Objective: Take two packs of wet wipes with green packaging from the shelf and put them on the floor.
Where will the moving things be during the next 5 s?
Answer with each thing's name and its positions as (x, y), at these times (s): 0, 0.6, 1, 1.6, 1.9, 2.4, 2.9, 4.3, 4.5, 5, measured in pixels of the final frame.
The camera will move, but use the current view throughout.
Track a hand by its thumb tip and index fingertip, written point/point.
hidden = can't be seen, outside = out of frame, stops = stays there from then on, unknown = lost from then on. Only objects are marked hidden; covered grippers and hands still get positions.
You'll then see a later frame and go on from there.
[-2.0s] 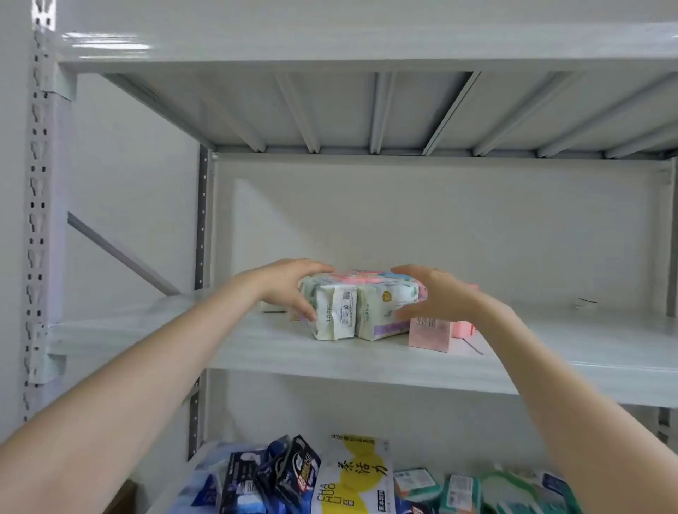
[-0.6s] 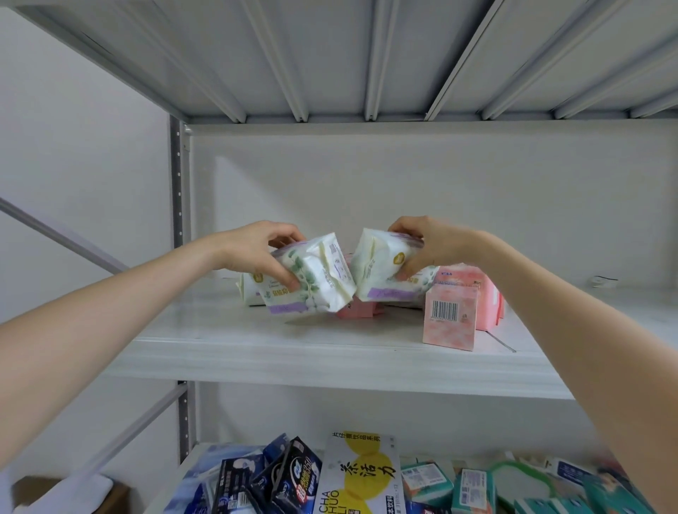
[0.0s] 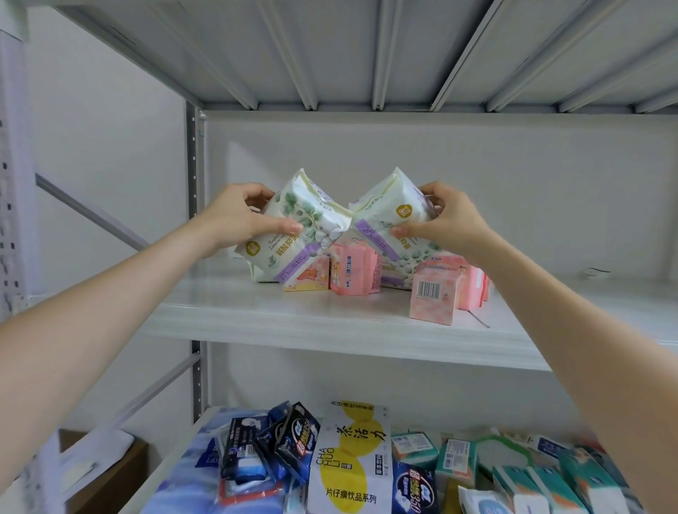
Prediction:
green wet wipes pack with purple stripe: (295, 230) (287, 302) outside hidden hidden outside outside outside outside outside
green wet wipes pack with purple stripe: (394, 224) (473, 268) outside outside outside outside outside outside outside outside
left hand: (304, 229)/(291, 207) (307, 304)/(286, 256) outside/(276, 488) unknown
right hand: (391, 230)/(410, 196) (470, 293)/(505, 227) outside/(552, 486) outside outside outside outside outside outside outside

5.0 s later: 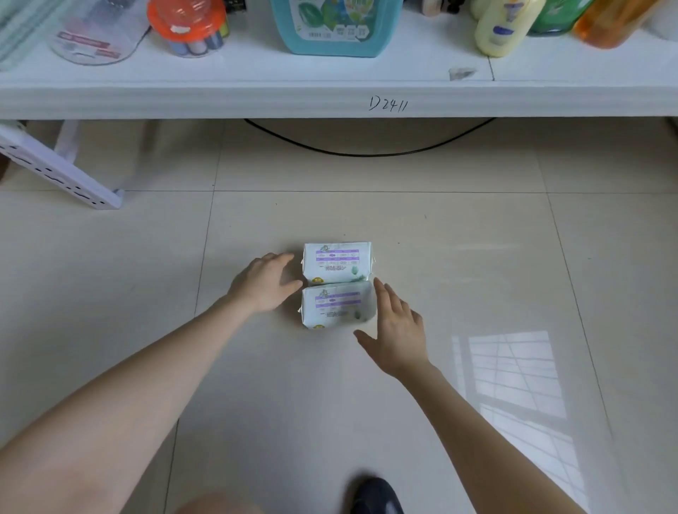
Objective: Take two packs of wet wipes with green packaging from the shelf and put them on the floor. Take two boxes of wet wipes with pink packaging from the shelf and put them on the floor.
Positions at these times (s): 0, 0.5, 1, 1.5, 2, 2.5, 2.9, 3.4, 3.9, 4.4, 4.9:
left hand: (299, 281)/(289, 252) (255, 310)/(261, 243) unknown
right hand: (355, 328)/(380, 276) (417, 331)/(434, 230) unknown

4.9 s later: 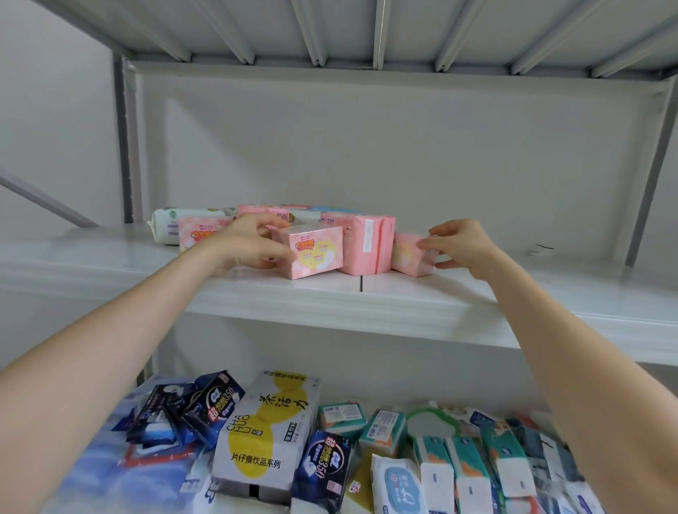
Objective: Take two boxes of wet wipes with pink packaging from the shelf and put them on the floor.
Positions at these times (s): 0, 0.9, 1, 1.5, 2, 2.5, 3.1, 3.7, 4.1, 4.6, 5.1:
small pink wet wipes box: (309, 250) (286, 260) (273, 282) outside outside outside outside outside outside outside outside
small pink wet wipes box: (413, 254) (433, 264) (428, 288) outside outside outside outside outside outside outside outside
left hand: (296, 259)/(294, 227) (270, 286)/(267, 250) (257, 311)/(258, 274) outside/(161, 460) outside outside outside outside outside outside outside
right hand: (416, 247)/(430, 237) (460, 283)/(474, 267) (462, 313)/(462, 292) outside/(462, 505) outside outside outside outside outside outside outside

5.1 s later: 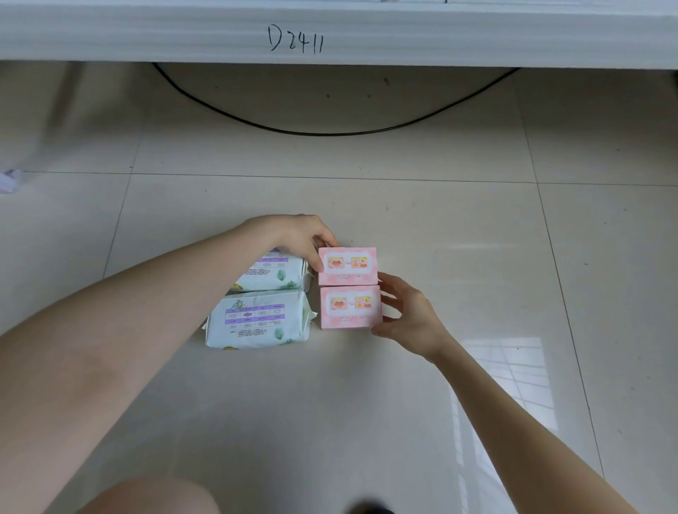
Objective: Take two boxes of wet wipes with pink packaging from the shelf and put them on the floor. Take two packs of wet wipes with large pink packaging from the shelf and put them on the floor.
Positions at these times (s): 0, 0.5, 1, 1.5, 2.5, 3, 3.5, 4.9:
left hand: (318, 272)/(336, 255) (327, 252)/(328, 221) (302, 270)/(299, 211) unknown
right hand: (374, 330)/(375, 277) (372, 324)/(392, 272) (425, 320)/(440, 242) unknown

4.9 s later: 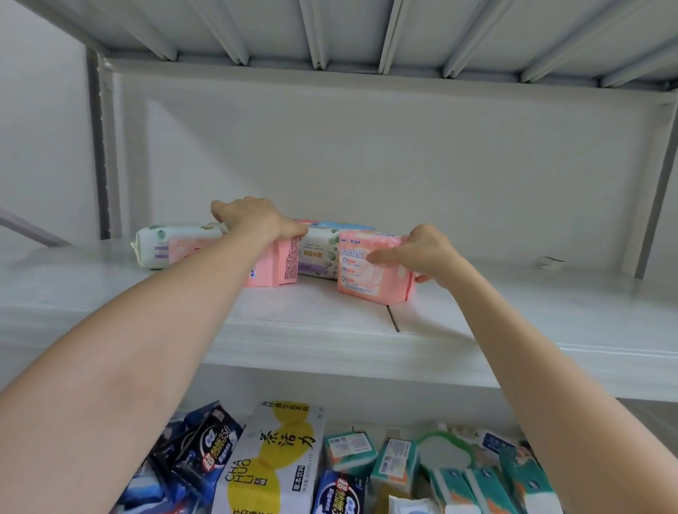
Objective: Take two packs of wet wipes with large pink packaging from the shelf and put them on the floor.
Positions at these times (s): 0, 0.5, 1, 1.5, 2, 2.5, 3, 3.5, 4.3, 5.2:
large pink wet wipes pack: (271, 260) (261, 257) (267, 242) (275, 266) outside hidden hidden outside outside outside
large pink wet wipes pack: (376, 267) (384, 263) (396, 253) (477, 272) outside hidden hidden outside outside outside
left hand: (303, 229)/(268, 228) (288, 250)/(261, 241) (268, 251)/(255, 238) (259, 297)/(250, 262) outside unknown
right hand: (368, 258)/(396, 259) (383, 261)/(405, 254) (394, 256)/(419, 241) (474, 286)/(522, 260) outside unknown

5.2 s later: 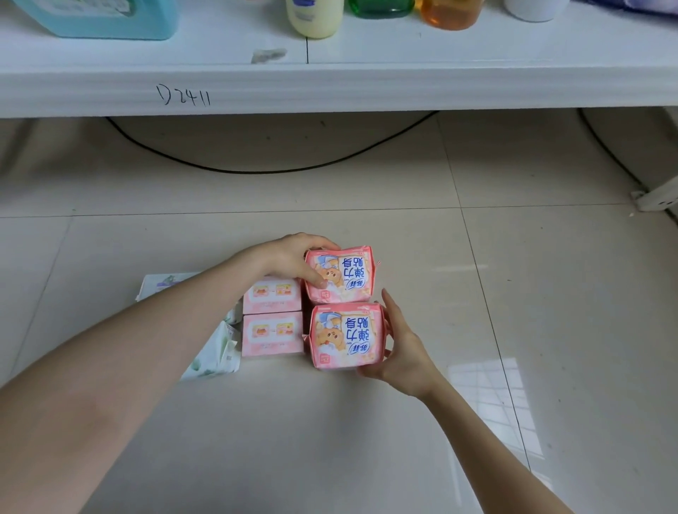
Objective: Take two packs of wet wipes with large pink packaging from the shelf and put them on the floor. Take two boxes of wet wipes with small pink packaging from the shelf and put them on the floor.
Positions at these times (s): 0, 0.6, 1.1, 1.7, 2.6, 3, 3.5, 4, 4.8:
large pink wet wipes pack: (339, 274) (339, 271) (335, 191) (335, 191) hidden hidden hidden hidden hidden
left hand: (323, 286)/(337, 251) (320, 279)/(323, 237) (258, 321)/(253, 268) unknown
right hand: (357, 371)/(382, 294) (363, 360)/(386, 294) (402, 352)/(417, 262) unknown

